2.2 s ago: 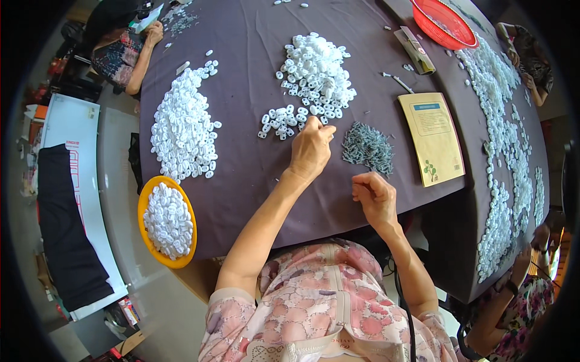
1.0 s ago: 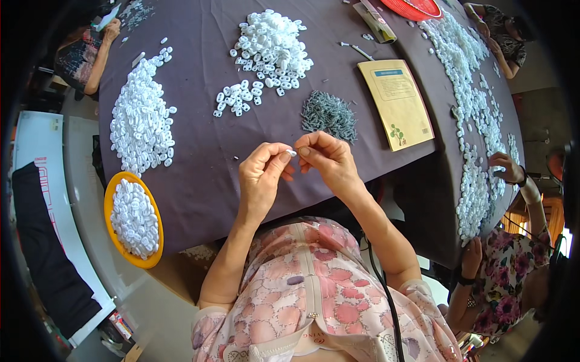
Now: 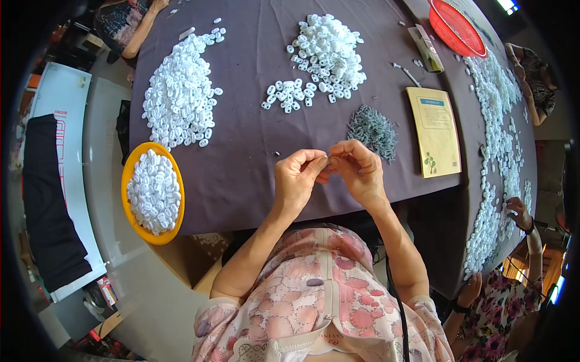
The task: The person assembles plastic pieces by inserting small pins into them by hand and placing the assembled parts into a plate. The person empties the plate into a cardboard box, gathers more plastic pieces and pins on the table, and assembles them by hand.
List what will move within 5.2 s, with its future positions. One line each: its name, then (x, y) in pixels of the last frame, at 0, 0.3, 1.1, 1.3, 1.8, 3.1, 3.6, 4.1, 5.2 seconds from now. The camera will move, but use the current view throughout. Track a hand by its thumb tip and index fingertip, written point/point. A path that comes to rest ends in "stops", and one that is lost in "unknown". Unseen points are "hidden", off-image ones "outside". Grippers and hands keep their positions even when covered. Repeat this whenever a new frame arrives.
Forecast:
small white plastic piece: (326, 159) (325, 156) (281, 153) (279, 155) (281, 154) (315, 157) (312, 153) (315, 149) (320, 160)
small grey pin: (328, 157) (327, 154) (282, 148) (280, 150) (282, 149) (316, 154) hidden hidden hidden
white oval plastic shell: hidden hidden hidden hidden hidden (319, 146) (313, 147) (316, 147) (321, 160)
left hand: (325, 156)/(327, 157) (325, 155)/(326, 154) (277, 153)/(280, 150) (275, 155)/(278, 152) (278, 155)/(279, 152) (310, 154)/(313, 155) (308, 149)/(311, 150) (308, 148)/(312, 150) (313, 151)/(320, 157)
right hand: (336, 160)/(334, 154) (334, 156)/(332, 151) (293, 101)/(296, 98) (300, 110)/(299, 106) (301, 99)/(303, 92) (323, 149)/(319, 140) (319, 151)/(315, 145) (318, 158)/(317, 141) (319, 165)/(319, 151)

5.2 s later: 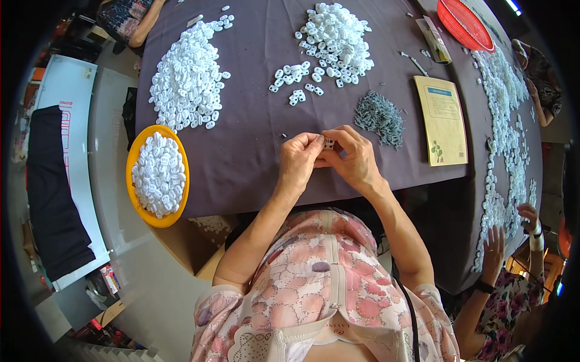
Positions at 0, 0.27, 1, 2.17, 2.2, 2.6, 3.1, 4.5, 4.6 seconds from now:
yellow plastic plate: (158, 176) (158, 176) (158, 176) (158, 176) (158, 176) (158, 176) (166, 171) (183, 245) (181, 242)
heap of assembled white plastic parts: (159, 175) (159, 175) (159, 175) (159, 175) (159, 175) (159, 175) (167, 170) (185, 241) (185, 233)
small white plastic piece: (328, 144) (328, 146) (329, 145) (242, 146) (221, 151) hidden hidden hidden hidden
white oval plastic shell: (329, 144) (329, 146) (329, 145) (243, 145) (221, 150) hidden hidden hidden hidden
left hand: (321, 134)/(328, 140) (320, 138)/(327, 144) (322, 139)/(326, 144) (245, 148)/(245, 148) (223, 153)/(223, 152) (154, 178)/(148, 177) (165, 217)/(159, 215) (191, 262)/(184, 261) (186, 255)/(179, 253)
right hand: (327, 149)/(327, 134) (327, 152)/(327, 138) (328, 150)/(327, 137) (323, 151)/(326, 137) (324, 150)/(327, 137) (331, 145)/(328, 136) (332, 143)/(329, 135) stops

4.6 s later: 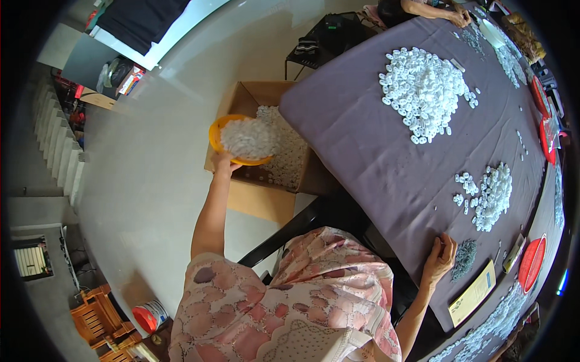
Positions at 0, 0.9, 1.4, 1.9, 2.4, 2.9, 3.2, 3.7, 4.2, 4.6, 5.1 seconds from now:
yellow plastic plate: (239, 140) (279, 92) (321, 90) (350, 97) stops
heap of assembled white plastic parts: (248, 138) (284, 161) stops
handful of white plastic pieces: (486, 212) (486, 212) (486, 212) (486, 212) (486, 212) (477, 196) (458, 207) (454, 218) (454, 218) (456, 211) (459, 219)
left hand: (231, 153)/(225, 144) (243, 120)/(243, 110) (288, 111)/(289, 106) (414, 173)/(420, 168) (490, 166)/(495, 160) (476, 188)/(481, 188) (462, 198)/(470, 199) (454, 196)/(464, 201) (433, 209)/(442, 206) (430, 211)/(439, 207) (429, 212)/(437, 211)
right hand: (441, 239)/(445, 234) (440, 241)/(443, 236) (438, 238)/(443, 235) (437, 240)/(443, 237) (482, 233)/(495, 232) (472, 202)/(485, 199) (454, 210)/(467, 203) (452, 223)/(462, 215) (462, 191)/(470, 185) (455, 212)/(460, 204) (483, 246)/(485, 244)

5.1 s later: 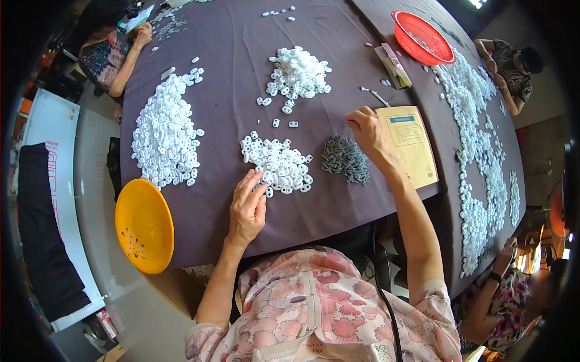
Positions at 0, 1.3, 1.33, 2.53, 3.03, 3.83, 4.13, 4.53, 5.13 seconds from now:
small white plastic piece: hidden (308, 131) (308, 131) (295, 196) (296, 198) (294, 211) (283, 208) (283, 206) (286, 204)
small grey pin: hidden hidden hidden (302, 195) (300, 200) (296, 210) (286, 208) (284, 202) (288, 200)
left hand: (262, 195)/(266, 186) (302, 131)/(302, 128) (306, 135)/(306, 132) (291, 196)/(292, 195) (293, 198)/(294, 198) (294, 211)/(294, 210) (283, 209)/(283, 206) (280, 205)/(279, 202) (282, 203)/(283, 200)
right hand: (351, 122)/(350, 119) (335, 189)/(335, 187) (336, 189)/(336, 187) (309, 198)/(308, 199) (309, 202)/(306, 201) (300, 213)/(300, 208) (294, 208)/(293, 202) (293, 190)/(290, 185) (296, 194)/(294, 189)

